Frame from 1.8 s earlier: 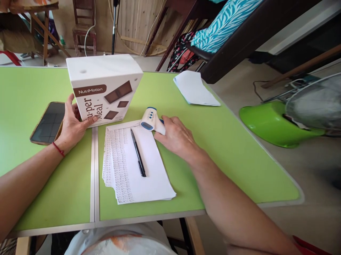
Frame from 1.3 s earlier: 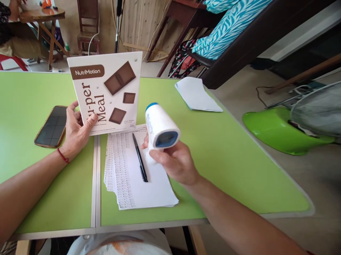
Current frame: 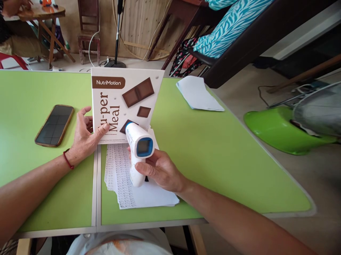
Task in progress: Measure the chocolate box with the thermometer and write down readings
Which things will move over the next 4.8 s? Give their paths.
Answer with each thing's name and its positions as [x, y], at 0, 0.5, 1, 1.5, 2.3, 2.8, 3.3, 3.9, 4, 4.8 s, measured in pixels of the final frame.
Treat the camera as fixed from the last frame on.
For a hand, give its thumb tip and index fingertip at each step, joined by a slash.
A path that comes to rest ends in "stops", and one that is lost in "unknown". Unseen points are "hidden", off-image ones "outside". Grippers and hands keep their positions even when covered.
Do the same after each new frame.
white chocolate box: [124, 103] [124, 104] [123, 103] [104, 94] [108, 93] stops
white and blue infrared thermometer: [139, 150] [139, 150] [139, 149] [153, 126] [161, 131] stops
black pen: [147, 178] [147, 178] [147, 178] [147, 178] [155, 156] [188, 151] [167, 152] stops
left hand: [109, 126]/[92, 110] [109, 126]/[92, 110] [108, 126]/[92, 109] [98, 120]/[79, 99] [129, 161]/[126, 140] [127, 192]/[124, 164] stops
right hand: [135, 165]/[133, 161] [136, 165]/[134, 161] [137, 165]/[135, 157] [154, 136]/[155, 123] [150, 147]/[139, 139] [171, 139]/[154, 135] [142, 149]/[146, 153] stops

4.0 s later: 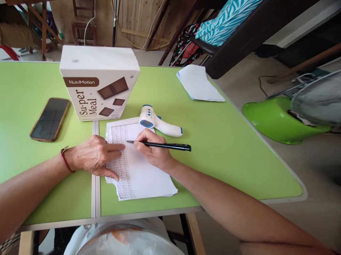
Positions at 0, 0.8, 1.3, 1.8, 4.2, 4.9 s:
black pen: [159, 145] [160, 145] [162, 144] [162, 145] [147, 154] [147, 154]
left hand: [123, 182]/[117, 157] [122, 182]/[117, 157] [122, 182]/[116, 157] [122, 182]/[117, 157] [146, 224]/[134, 211] [133, 183]/[123, 179]
right hand: [135, 142]/[141, 146] [136, 142]/[142, 146] [138, 141]/[143, 146] [139, 142]/[143, 146] [179, 173]/[183, 159] [182, 172]/[184, 159]

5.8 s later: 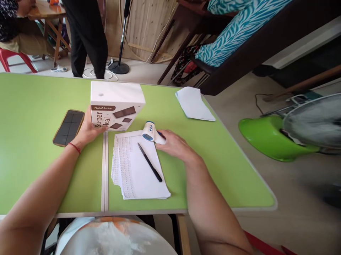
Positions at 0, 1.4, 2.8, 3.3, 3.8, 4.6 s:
white chocolate box: [116, 106] [128, 111] [130, 112] [120, 106] [122, 106] [125, 107]
white and blue infrared thermometer: [153, 134] [137, 149] [136, 149] [161, 137] [156, 138] [151, 139]
black pen: [150, 163] [150, 163] [150, 163] [150, 163] [150, 163] [172, 153]
left hand: [111, 128]/[100, 109] [118, 129]/[110, 120] [120, 130]/[112, 121] [113, 125]/[103, 114] unknown
right hand: [156, 144]/[154, 136] [128, 156]/[133, 157] [129, 156]/[131, 156] [152, 145]/[154, 140] [155, 147]/[160, 140] [159, 147]/[160, 137]

